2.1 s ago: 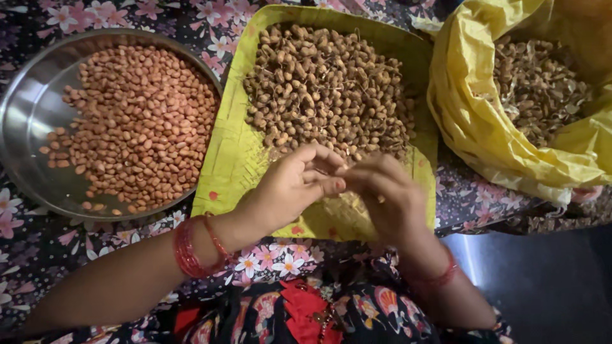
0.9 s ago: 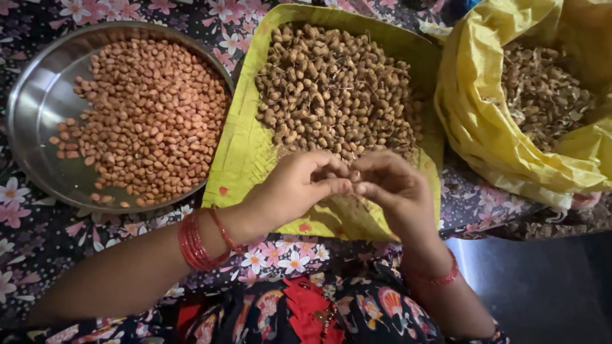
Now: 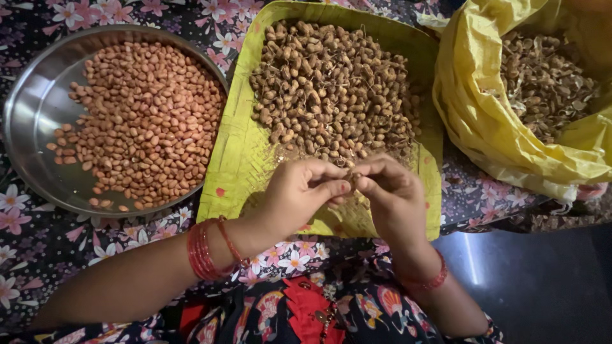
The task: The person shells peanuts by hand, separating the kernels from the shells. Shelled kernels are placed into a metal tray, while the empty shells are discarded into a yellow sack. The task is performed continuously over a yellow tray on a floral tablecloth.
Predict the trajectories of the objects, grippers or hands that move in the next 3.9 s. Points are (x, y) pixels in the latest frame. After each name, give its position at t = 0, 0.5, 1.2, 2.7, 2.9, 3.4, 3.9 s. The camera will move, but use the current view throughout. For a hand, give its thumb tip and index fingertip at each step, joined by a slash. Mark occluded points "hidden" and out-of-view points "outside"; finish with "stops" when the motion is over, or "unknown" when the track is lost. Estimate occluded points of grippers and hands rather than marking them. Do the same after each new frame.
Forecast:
peanut pod: hidden hidden (344, 179) (358, 181) (355, 176) hidden hidden
peanut pod: hidden hidden hidden hidden hidden (349, 165) (348, 183)
left hand: (347, 184)/(353, 180) (336, 162)/(329, 143) (341, 186)/(341, 174) (350, 191)/(360, 171) (346, 180)/(351, 153) (331, 161)/(331, 135) (359, 196)/(349, 187)
right hand: (359, 180)/(360, 174) (462, 99)/(505, 67) (355, 193)/(353, 184) (371, 185)/(374, 182) (379, 177)/(371, 165) (357, 169)/(356, 164) (352, 191)/(350, 176)

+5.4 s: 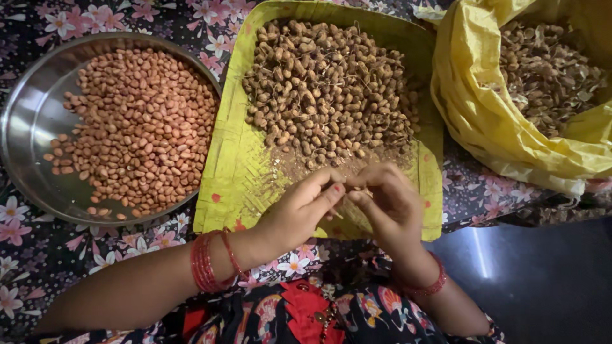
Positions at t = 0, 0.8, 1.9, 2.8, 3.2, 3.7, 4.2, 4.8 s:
peanut pod: (344, 186) (331, 192) hidden hidden hidden hidden hidden hidden
left hand: (343, 188)/(349, 195) (325, 186)/(337, 196) (314, 179)/(341, 158) (294, 147)/(294, 131) (280, 147)/(283, 137) (275, 148)/(284, 147) (275, 142)/(282, 135) (280, 123)/(280, 119)
right hand: (351, 195)/(355, 185) (342, 208)/(333, 195) (473, 100)/(475, 120) (461, 74)/(453, 81) (340, 129)/(338, 116) (326, 132)/(320, 131) (324, 139)/(317, 132) (313, 158)/(300, 147)

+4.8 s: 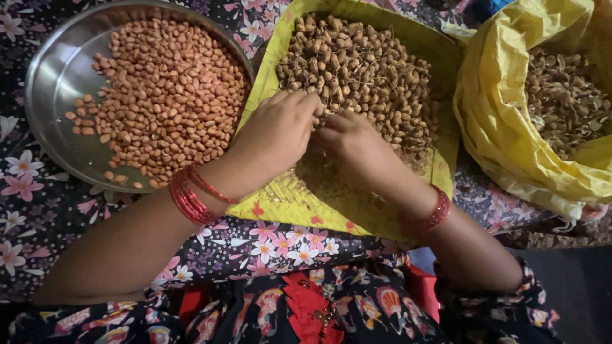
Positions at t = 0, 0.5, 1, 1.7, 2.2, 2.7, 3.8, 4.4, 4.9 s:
bunch of peanut shell pieces: (322, 117) (324, 119) hidden hidden (411, 162) hidden hidden hidden hidden
left hand: (311, 116)/(310, 112) (317, 120)/(317, 116) (321, 125)/(321, 123) (350, 152)/(359, 144) (339, 158)/(346, 146) (312, 169)/(326, 162) (364, 183)/(355, 179) (380, 207)/(366, 217) (378, 211)/(361, 212)
right hand: (336, 156)/(325, 143) (334, 135)/(330, 129) (337, 138)/(330, 130) (360, 120)/(347, 131) (410, 153)/(409, 136) (477, 121)/(491, 105) (381, 200)/(386, 194) (369, 207)/(375, 208) (377, 204)/(378, 211)

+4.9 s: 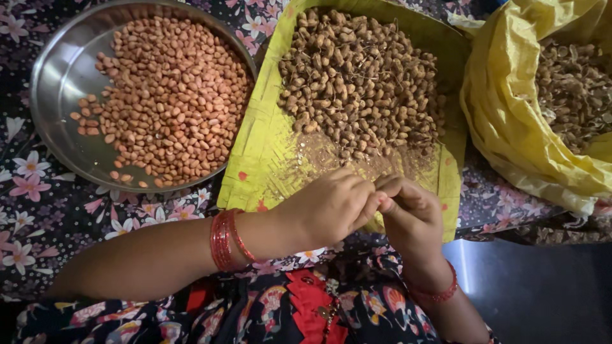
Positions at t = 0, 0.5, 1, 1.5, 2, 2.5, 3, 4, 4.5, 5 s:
peanut pod: (380, 196) (373, 184) (356, 174) hidden hidden hidden hidden hidden hidden hidden
peanut pod: hidden hidden hidden hidden (394, 132) (372, 184) (370, 172) hidden hidden hidden
left hand: (380, 206)/(363, 206) (371, 176)/(365, 188) (356, 167)/(367, 177) (255, 71)/(252, 70) (356, 161)/(340, 143) (377, 192)/(366, 176) (367, 173)/(363, 180) (298, 123)/(276, 122) (328, 128)/(310, 106) (377, 179)/(353, 173)
right hand: (380, 199)/(380, 205) (379, 187)/(375, 182) (367, 182)/(370, 177) (471, 100)/(479, 86) (393, 136)/(390, 123) (375, 192)/(368, 181) (380, 172)/(377, 168) (437, 90)/(460, 80) (336, 93)/(335, 84) (370, 159)/(369, 153)

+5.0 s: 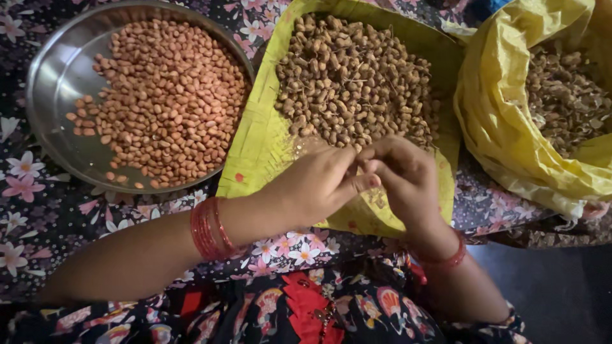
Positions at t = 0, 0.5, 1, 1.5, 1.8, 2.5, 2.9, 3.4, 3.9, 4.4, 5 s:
peanut pod: (363, 167) (374, 182) (368, 178) (351, 189) (357, 189) hidden hidden hidden hidden hidden hidden
peanut pod: hidden hidden hidden hidden hidden hidden (395, 151) (369, 191) (371, 196) (375, 205) (375, 203)
left hand: (375, 183)/(350, 178) (374, 187)/(371, 189) (363, 185)/(362, 188) (346, 183)/(363, 180) (354, 191)/(377, 184) (305, 127)/(286, 107) (360, 181)/(353, 167) (369, 191)/(354, 191) (376, 197)/(359, 202) (380, 203)/(369, 222) (381, 201)/(380, 214)
right hand: (367, 163)/(366, 157) (383, 183)/(381, 184) (384, 177)/(380, 177) (352, 205)/(356, 194) (372, 188)/(375, 184) (419, 108)/(419, 104) (403, 149)/(407, 139) (375, 201)/(373, 190) (370, 204)/(376, 192) (368, 217)/(377, 213) (375, 212)/(378, 207)

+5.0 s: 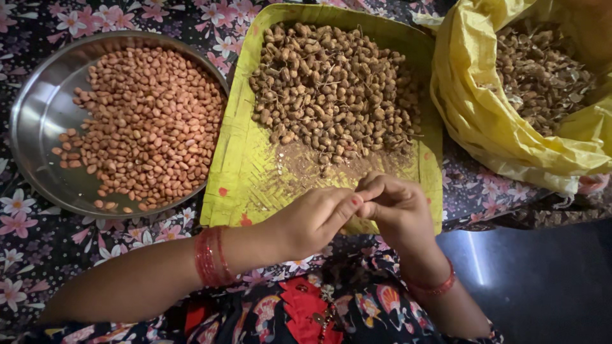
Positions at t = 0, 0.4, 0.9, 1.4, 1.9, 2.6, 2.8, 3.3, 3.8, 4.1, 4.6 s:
peanut pod: (360, 201) (356, 188) (342, 192) (355, 201) (359, 192) (336, 196) (339, 197) (347, 192) hidden hidden hidden
left hand: (362, 198)/(366, 211) (350, 190)/(358, 186) (337, 195)/(349, 197) (361, 205)/(350, 217) (354, 196)/(358, 197) (331, 192)/(347, 186) (330, 195)/(346, 191) (336, 194)/(353, 190) (208, 96)/(200, 72) (243, 109)/(228, 83) (339, 180)/(337, 175)
right hand: (361, 210)/(364, 205) (369, 187)/(367, 186) (352, 195)/(351, 190) (358, 205)/(359, 202) (371, 186)/(365, 188) (342, 202)/(345, 188) (348, 199)/(350, 185) (365, 191)/(369, 182) (493, 173)/(503, 162) (474, 177)/(483, 177) (419, 180)/(427, 177)

